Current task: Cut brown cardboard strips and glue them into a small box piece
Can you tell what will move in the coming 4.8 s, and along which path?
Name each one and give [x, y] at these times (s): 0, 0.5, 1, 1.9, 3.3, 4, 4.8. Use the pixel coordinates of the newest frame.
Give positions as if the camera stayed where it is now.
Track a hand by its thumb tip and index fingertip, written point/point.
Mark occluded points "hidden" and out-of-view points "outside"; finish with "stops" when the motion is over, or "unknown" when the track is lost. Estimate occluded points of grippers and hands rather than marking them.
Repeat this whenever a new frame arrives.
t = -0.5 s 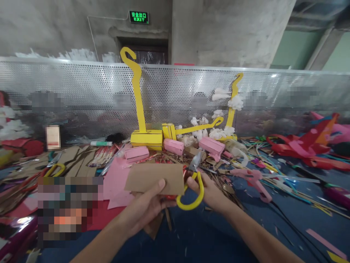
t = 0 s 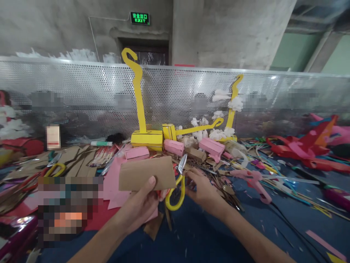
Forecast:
brown cardboard rectangle: [147, 174] [157, 180] [134, 168] [130, 169] [131, 171] stops
scissors with red and yellow handles: [177, 183] [197, 182] [191, 179] [177, 199] stops
left hand: [158, 178]/[161, 179] [166, 181]/[173, 183] [148, 164]/[149, 163] [146, 166]/[145, 161] [149, 167]/[145, 159] [152, 169]/[147, 160] [150, 172]/[145, 165]
right hand: [182, 187]/[180, 182] [187, 188]/[178, 182] [184, 190]/[188, 189] [170, 212]/[171, 209] [169, 214]/[171, 209] [169, 213]/[172, 209] [166, 215]/[171, 211]

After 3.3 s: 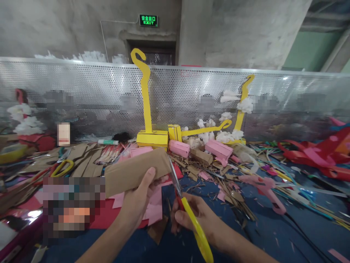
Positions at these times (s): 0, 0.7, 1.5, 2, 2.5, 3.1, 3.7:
brown cardboard rectangle: [137, 171] [139, 172] [139, 172] [139, 172] [143, 175] stops
left hand: [156, 168]/[151, 160] [158, 170]/[153, 160] [156, 174]/[150, 166] [157, 170]/[156, 165] [161, 176]/[161, 181] [160, 178]/[159, 173] [160, 177]/[160, 173]
right hand: [175, 219]/[177, 213] [176, 218]/[178, 213] [173, 220]/[177, 215] [174, 223]/[177, 214] [184, 226]/[178, 212] [176, 219]/[177, 209] [174, 217]/[179, 212]

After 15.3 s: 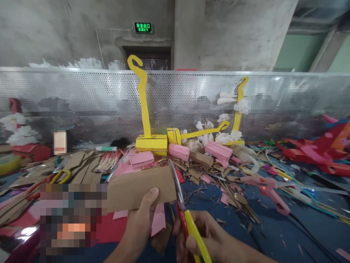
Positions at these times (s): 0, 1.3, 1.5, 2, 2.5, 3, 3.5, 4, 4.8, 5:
brown cardboard rectangle: hidden [168, 195] [176, 207] [176, 203] [167, 194] [163, 188] [172, 205] [179, 213] [184, 214] [184, 214]
scissors with red and yellow handles: [185, 214] [216, 182] [215, 184] [208, 190] [225, 177] [221, 180] [210, 186] [219, 184] [206, 195] [205, 196]
right hand: [187, 246]/[176, 242] [206, 176]/[202, 186] [204, 182]/[202, 187] [195, 195]/[186, 191] [213, 170]/[205, 175] [205, 177]/[204, 183] [195, 191]/[195, 198] [204, 186]/[204, 194] [190, 205]/[190, 208] [188, 205]/[190, 205]

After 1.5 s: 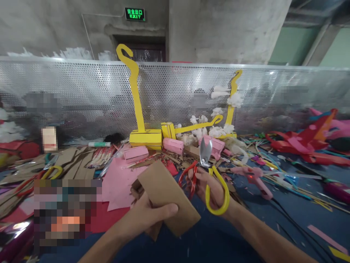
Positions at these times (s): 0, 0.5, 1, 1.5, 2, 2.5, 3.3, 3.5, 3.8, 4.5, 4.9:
brown cardboard rectangle: [168, 197] [168, 194] [160, 186] [156, 180] [165, 195] [172, 203] [175, 203] stops
scissors with red and yellow handles: [205, 175] [198, 180] [215, 168] [211, 171] [200, 177] [208, 175] [195, 185] [195, 186] [196, 183] [196, 182] [198, 179]
left hand: [176, 203]/[174, 188] [178, 195]/[176, 181] [168, 185]/[171, 180] [163, 181]/[164, 167] [170, 199]/[173, 176] [173, 195]/[164, 167] [176, 193]/[180, 196] [179, 196]/[183, 195] [176, 191]/[180, 195] [172, 187]/[169, 193] [168, 184]/[169, 192]
right hand: [194, 173]/[192, 178] [185, 185]/[177, 182] [203, 161]/[196, 167] [195, 168]/[194, 174] [185, 181]/[186, 188] [193, 177]/[194, 184] [180, 194]/[180, 197] [178, 194]/[181, 195] [180, 187]/[183, 194] [182, 183]/[185, 199] [184, 180]/[188, 196]

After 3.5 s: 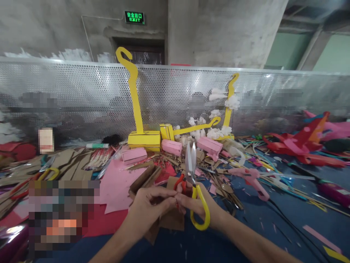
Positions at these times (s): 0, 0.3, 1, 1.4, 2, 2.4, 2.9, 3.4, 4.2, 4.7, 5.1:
brown cardboard rectangle: [174, 206] [174, 206] [174, 206] [174, 206] [174, 206] [174, 206] [174, 206] [174, 206] [167, 180] [171, 203] [179, 180]
scissors with red and yellow handles: [193, 187] [193, 184] [194, 183] [196, 181] [195, 182] [197, 181] [199, 180] [204, 174] [199, 173] [191, 183] [212, 170]
left hand: [177, 198]/[181, 196] [174, 192]/[178, 196] [170, 188]/[167, 194] [167, 185]/[167, 194] [168, 187]/[169, 193] [160, 172]/[158, 187] [171, 144]/[173, 141] [182, 179]/[176, 174] [164, 170]/[162, 159] [173, 196]/[175, 179] [175, 199]/[174, 188]
right hand: [176, 195]/[179, 196] [178, 189]/[181, 196] [180, 184]/[183, 201] [182, 181]/[186, 198] [181, 183]/[184, 201] [183, 182]/[186, 198] [186, 181]/[187, 199] [190, 175]/[194, 190] [187, 176]/[195, 177] [179, 192]/[184, 186] [194, 172]/[197, 176]

